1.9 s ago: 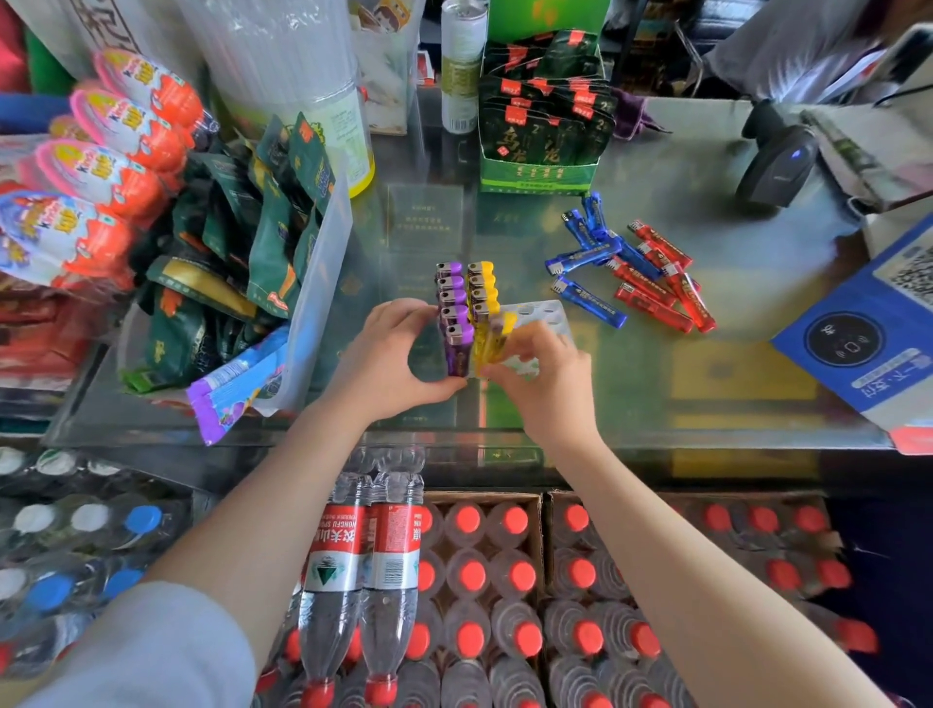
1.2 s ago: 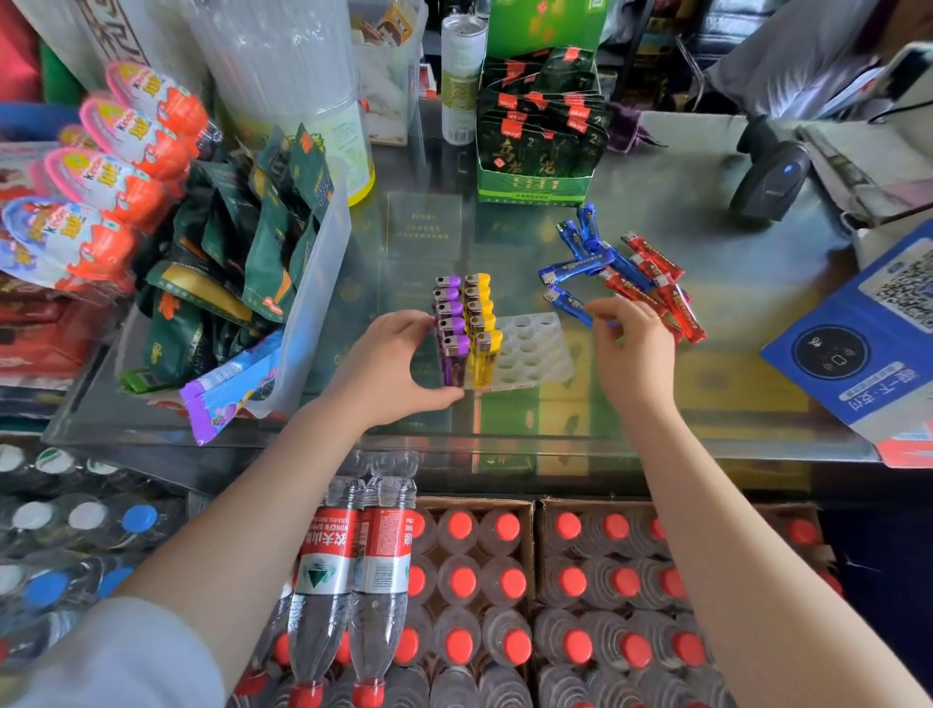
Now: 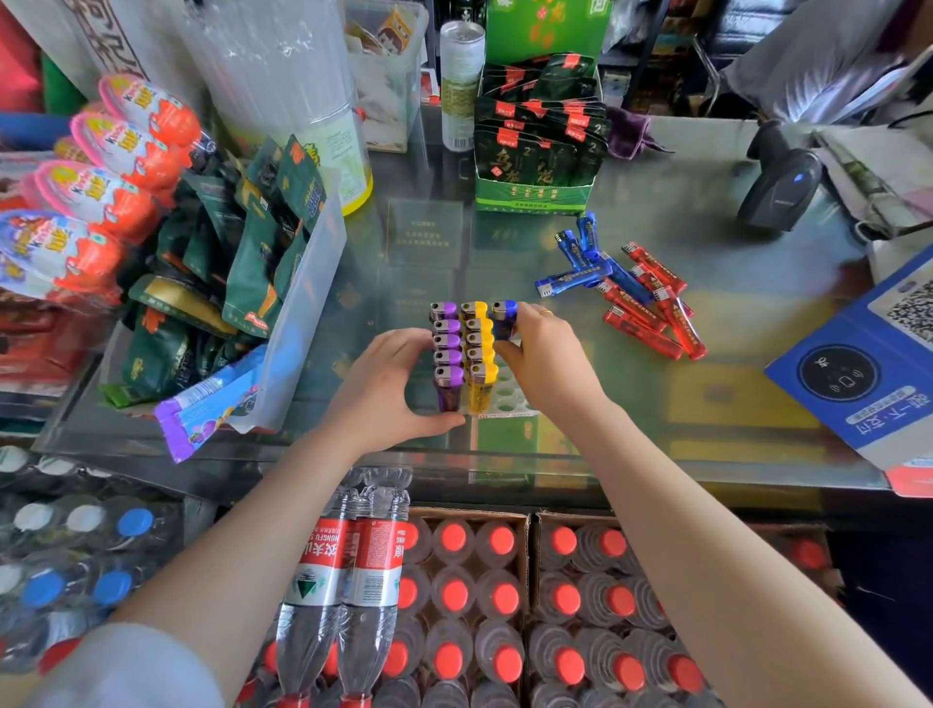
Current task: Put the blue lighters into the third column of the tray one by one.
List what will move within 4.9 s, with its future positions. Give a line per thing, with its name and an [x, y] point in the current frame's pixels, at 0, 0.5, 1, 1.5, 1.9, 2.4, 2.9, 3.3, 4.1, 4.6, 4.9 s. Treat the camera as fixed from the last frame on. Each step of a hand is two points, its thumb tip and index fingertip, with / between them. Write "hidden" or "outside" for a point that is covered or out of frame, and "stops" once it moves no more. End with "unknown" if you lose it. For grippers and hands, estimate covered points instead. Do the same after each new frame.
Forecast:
blue lighter: [503, 320] [503, 321] [505, 319] [505, 319] [505, 319] [502, 309] [508, 319] [521, 305] stops
blue lighter: [571, 280] [571, 280] [563, 283] [566, 326] [527, 327] [510, 332] [519, 337] [520, 326] stops
blue lighter: [571, 250] [571, 250] [571, 250] [571, 250] [571, 250] [571, 250] [571, 250] [571, 250] [537, 284] [533, 352] [523, 344]
right hand: [498, 336]/[506, 330] [501, 341]/[510, 321] [591, 305]/[568, 266] [537, 329]/[558, 334] [503, 335]/[519, 339] [504, 346]/[513, 345] [501, 356]/[516, 340] [587, 306]/[569, 300] [554, 293]/[553, 284] [515, 368]/[521, 366] [510, 362]/[520, 356]

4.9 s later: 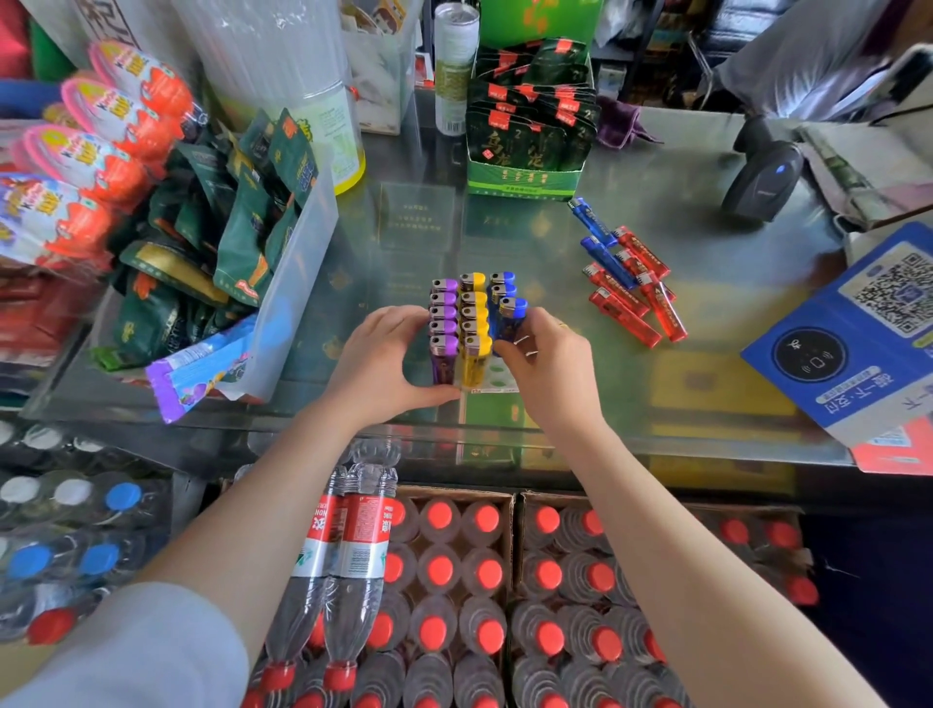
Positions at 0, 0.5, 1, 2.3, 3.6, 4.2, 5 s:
blue lighter: [509, 318] [511, 313] [505, 323] [527, 283] stops
blue lighter: [609, 263] [609, 263] [609, 263] [589, 254] [533, 326] [526, 327] [515, 310]
left hand: [465, 388]/[442, 314] [465, 385]/[444, 321] [466, 384]/[443, 320] [487, 374]/[464, 317] [486, 373]/[461, 311] [486, 371]/[460, 322] [484, 355]/[455, 295]
right hand: [497, 339]/[507, 333] [501, 336]/[518, 335] [492, 348]/[518, 342] [603, 267]/[602, 271] [529, 333]/[544, 334] [522, 333]/[535, 324] [607, 235]/[595, 220]

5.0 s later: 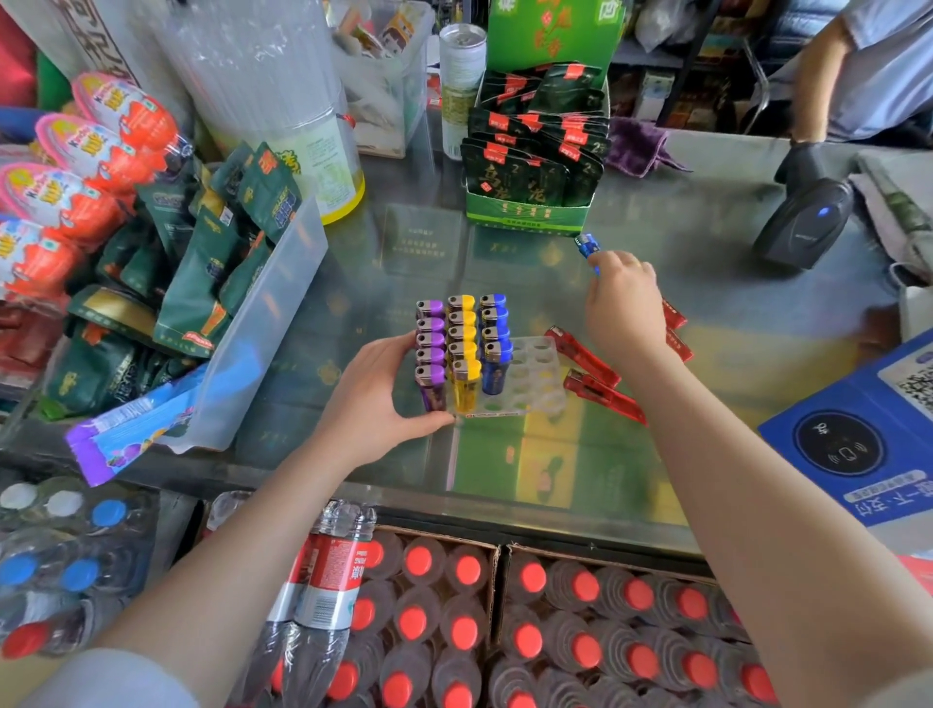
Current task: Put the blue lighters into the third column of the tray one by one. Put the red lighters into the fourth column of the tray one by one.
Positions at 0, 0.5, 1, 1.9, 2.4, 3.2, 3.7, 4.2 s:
clear plastic lighter tray: [494, 378] [494, 378] [494, 378] [492, 374] [491, 375] [487, 407] stops
yellow lighter: [465, 385] [465, 385] [465, 385] [467, 383] [467, 384] [458, 414] stops
blue lighter: [493, 305] [493, 305] [493, 305] [494, 303] [494, 304] [488, 330] stops
blue lighter: [494, 318] [494, 318] [494, 318] [496, 315] [495, 316] [489, 344] stops
blue lighter: [496, 334] [496, 334] [496, 334] [495, 334] [496, 335] [490, 362] stops
blue lighter: [593, 257] [553, 303] [562, 307] [496, 389] [497, 390] [491, 418] stops
red lighter: [582, 356] [582, 356] [582, 356] [582, 356] [582, 356] [581, 370] [525, 359] [515, 363]
left hand: [457, 412]/[434, 341] [458, 410]/[439, 350] [458, 412]/[439, 349] [459, 410]/[441, 344] [460, 410]/[440, 342] [442, 443]/[440, 363] stops
right hand: [610, 281]/[599, 262] [576, 290]/[562, 282] [549, 315]/[562, 308] [491, 397]/[505, 391] [499, 407]/[516, 384] [587, 370]/[590, 359] [522, 354]/[514, 338] [513, 357]/[515, 343]

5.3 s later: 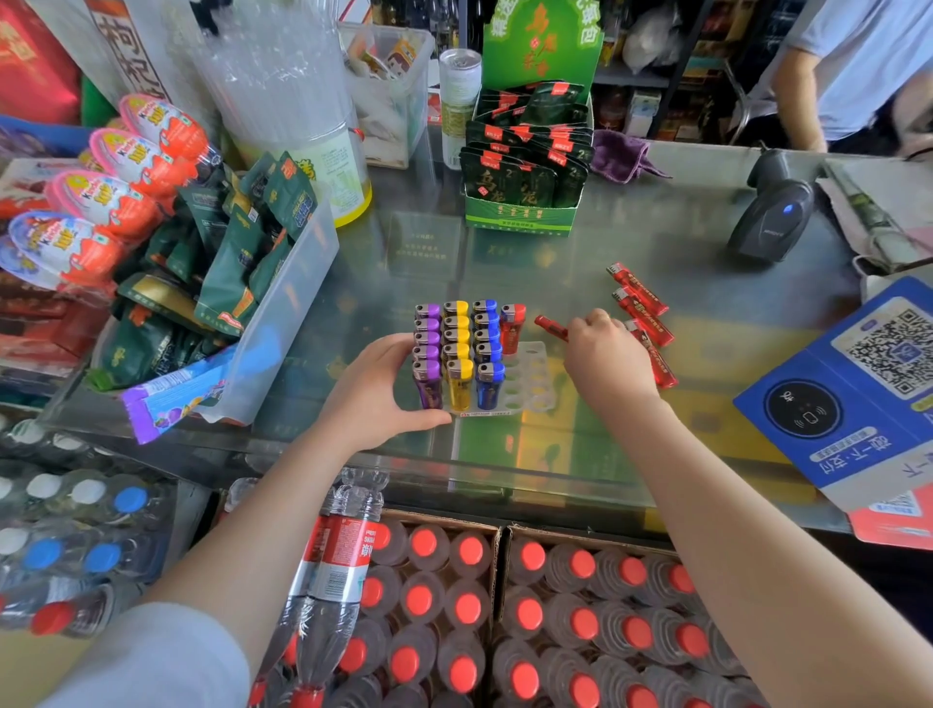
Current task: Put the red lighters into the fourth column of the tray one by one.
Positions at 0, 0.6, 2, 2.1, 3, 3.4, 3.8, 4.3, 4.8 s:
red lighter: [558, 330] [521, 335] [523, 312] stops
red lighter: [653, 358] [653, 358] [615, 336] [576, 345] [526, 330] [519, 331] [517, 335] [533, 324] [533, 324]
red lighter: [643, 317] [643, 317] [643, 317] [643, 317] [643, 317] [643, 317] [643, 317] [636, 307] [596, 340]
right hand: [592, 344]/[583, 341] [520, 350]/[522, 345] [626, 383]/[598, 333] [604, 378]/[577, 327] [516, 353]/[527, 342] [514, 353]/[527, 347] [513, 359]/[526, 357] [635, 323]/[643, 303] [622, 317]/[615, 323]

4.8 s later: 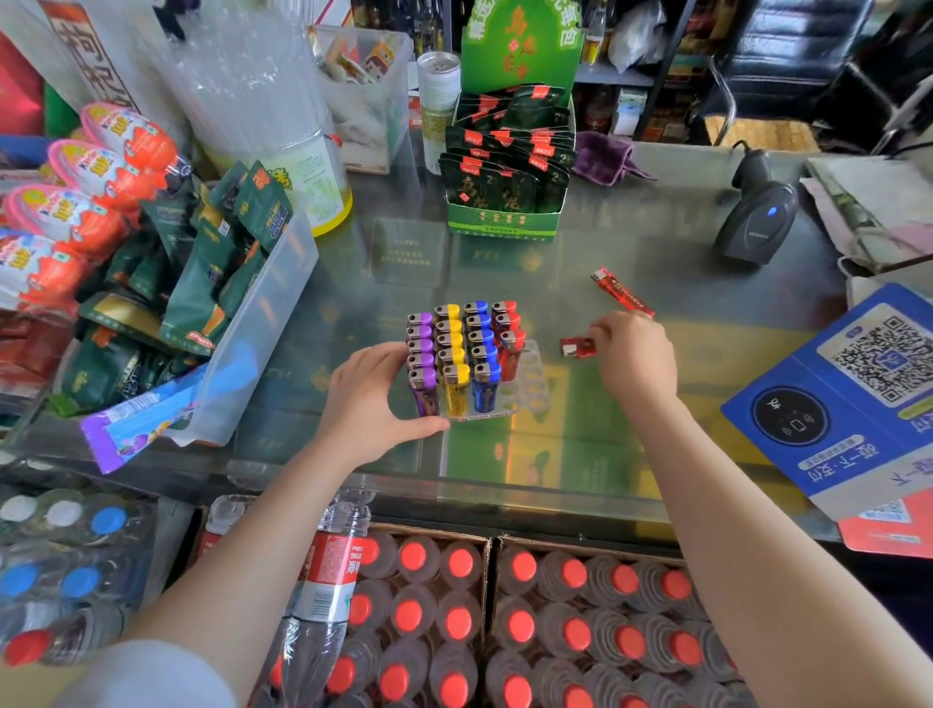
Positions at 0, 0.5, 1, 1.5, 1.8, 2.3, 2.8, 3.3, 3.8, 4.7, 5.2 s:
red lighter: [582, 347] [555, 349] [518, 367] [511, 360] [516, 366] [526, 363] [512, 365] [512, 365] [512, 365] [512, 365] [511, 352]
red lighter: [622, 293] [622, 293] [622, 293] [622, 293] [622, 293] [622, 293] [622, 293] [605, 288] [580, 332] [514, 382] [514, 382]
right hand: [608, 324]/[601, 330] [556, 357]/[555, 349] [524, 366]/[521, 353] [513, 360]/[516, 349] [517, 363]/[515, 340] [529, 360]/[536, 349] [533, 380]/[539, 370] [603, 308]/[615, 286] [573, 342]/[579, 333] [505, 402]/[525, 388] [506, 423]/[526, 341]

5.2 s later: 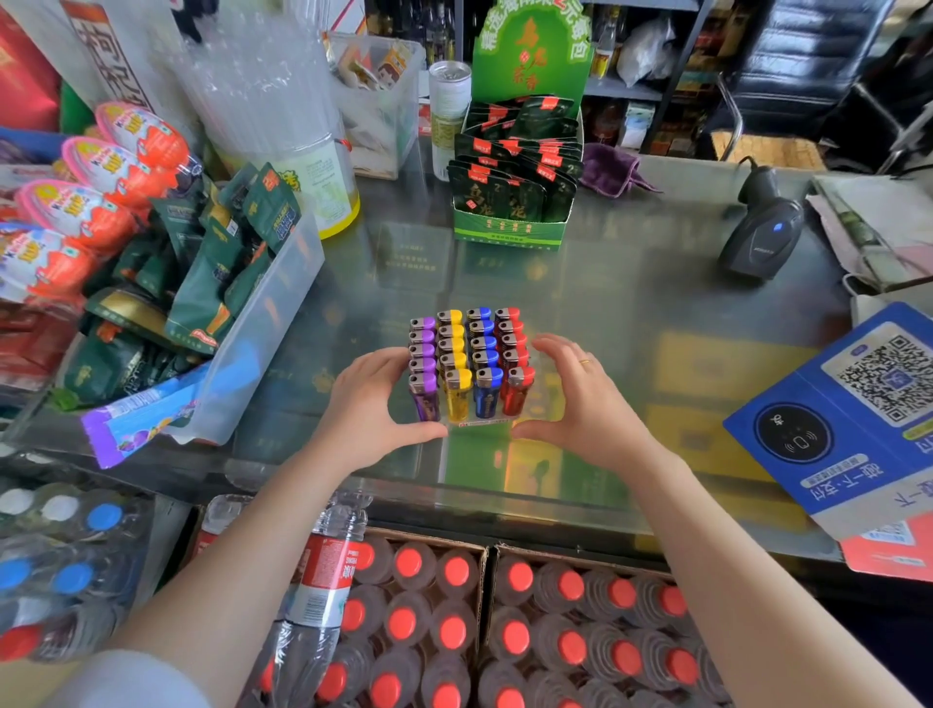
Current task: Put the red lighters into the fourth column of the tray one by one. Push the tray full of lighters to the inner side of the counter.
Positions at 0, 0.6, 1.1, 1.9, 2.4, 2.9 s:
clear plastic lighter tray: [480, 385] [447, 357] [403, 286] [390, 239] stops
yellow lighter: [458, 394] [418, 352] [379, 284] [369, 234] stops
blue lighter: [478, 317] [475, 298] [407, 221] [389, 177] stops
blue lighter: [481, 330] [469, 310] [406, 230] [390, 184] stops
blue lighter: [483, 345] [459, 322] [405, 241] [390, 192] stops
blue lighter: [485, 361] [450, 335] [404, 252] [390, 202] stops
blue lighter: [487, 391] [443, 363] [404, 284] [392, 234] stops
red lighter: [507, 317] [495, 315] [430, 222] [411, 178] stops
red lighter: [510, 330] [490, 327] [429, 232] [412, 186] stops
red lighter: [512, 343] [481, 341] [429, 242] [412, 194] stops
red lighter: [515, 359] [468, 353] [422, 251] [409, 204] stops
red lighter: [516, 390] [463, 379] [425, 283] [412, 234] stops
left hand: [452, 422]/[430, 359] [407, 371]/[399, 351] [367, 309]/[369, 288] [354, 295]/[346, 259] [344, 338]/[343, 307] [332, 379]/[329, 339]
right hand: [507, 431]/[529, 349] [461, 411]/[502, 355] [426, 313]/[445, 290] [421, 260]/[430, 245] [418, 274]/[436, 260] [425, 316]/[441, 299]

